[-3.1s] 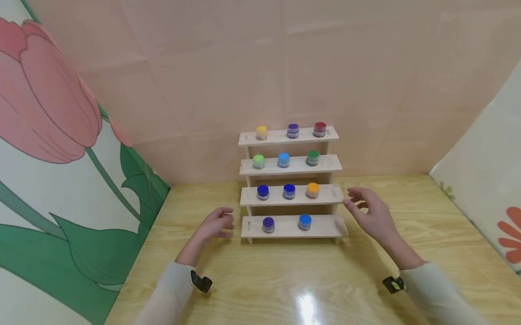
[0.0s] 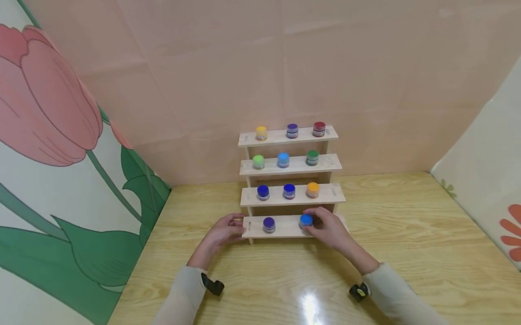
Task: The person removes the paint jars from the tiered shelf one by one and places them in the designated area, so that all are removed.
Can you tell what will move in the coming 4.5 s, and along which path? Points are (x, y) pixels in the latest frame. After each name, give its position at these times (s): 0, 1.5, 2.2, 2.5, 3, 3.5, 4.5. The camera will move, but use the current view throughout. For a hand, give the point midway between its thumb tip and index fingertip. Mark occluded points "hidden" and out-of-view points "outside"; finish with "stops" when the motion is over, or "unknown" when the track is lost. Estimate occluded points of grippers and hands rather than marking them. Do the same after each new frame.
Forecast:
light blue paint jar: (306, 222) (358, 218) (369, 211) stops
right hand: (314, 221) (367, 217) (378, 209) (376, 205) (373, 204) (376, 200) (336, 213)

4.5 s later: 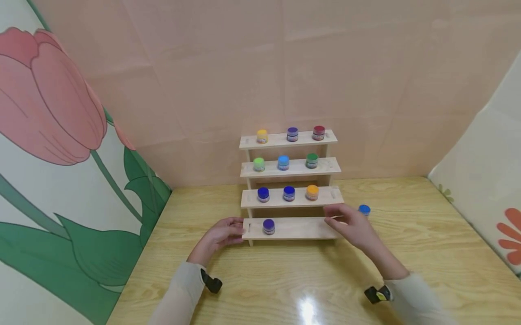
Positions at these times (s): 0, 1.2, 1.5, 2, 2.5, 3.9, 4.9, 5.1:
purple paint jar: (269, 227) (269, 227) (269, 227) (269, 227) (270, 226) (344, 217) (378, 206) (380, 206)
right hand: (334, 215) (287, 222) (281, 224) (276, 225) (276, 226) (351, 215) (385, 204) (386, 203)

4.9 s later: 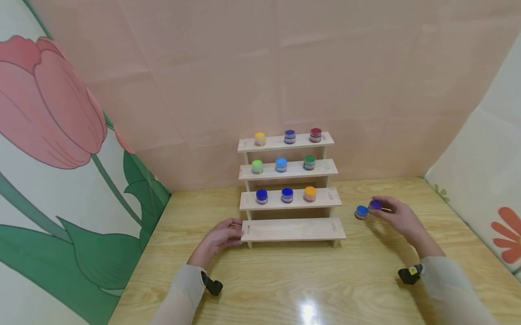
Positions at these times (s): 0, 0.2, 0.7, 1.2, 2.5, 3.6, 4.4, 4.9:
orange paint jar: (309, 194) (309, 194) (309, 194) (309, 194) (309, 194) (309, 194) (310, 193) (322, 191)
right hand: (382, 204) (383, 204) (384, 205) (382, 207) (349, 188) (322, 189) (316, 191) (327, 189)

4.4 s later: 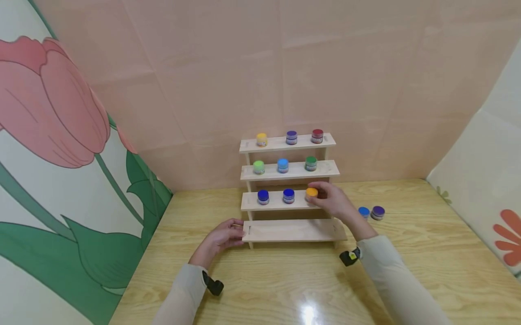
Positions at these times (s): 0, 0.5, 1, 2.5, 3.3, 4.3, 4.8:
orange paint jar: (312, 194) (323, 192) (348, 194) (394, 205) (396, 210) stops
right hand: (318, 192) (328, 190) (354, 191) (400, 202) (402, 206) (382, 189) (348, 189)

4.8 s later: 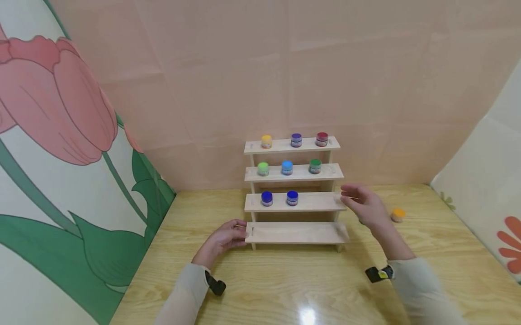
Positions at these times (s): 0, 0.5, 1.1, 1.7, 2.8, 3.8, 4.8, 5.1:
dark blue paint jar: (292, 198) (292, 198) (292, 198) (292, 198) (293, 197) (324, 206) (364, 218) (369, 222)
right hand: (352, 192) (329, 192) (314, 192) (305, 193) (300, 195) (331, 203) (371, 216) (376, 220)

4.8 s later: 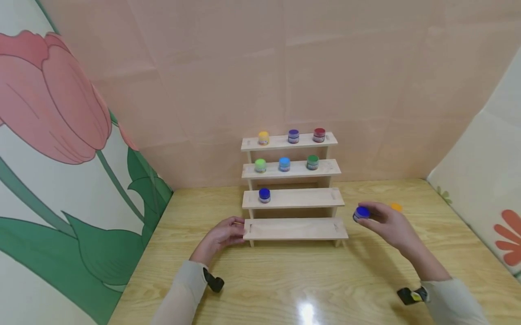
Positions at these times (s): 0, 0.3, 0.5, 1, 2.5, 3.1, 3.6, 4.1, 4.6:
dark blue paint jar: (361, 214) (366, 218) (369, 220) (370, 226) (370, 231) stops
right hand: (368, 212) (373, 216) (375, 218) (376, 225) (377, 230) (374, 215) (340, 195) (316, 191) (302, 191)

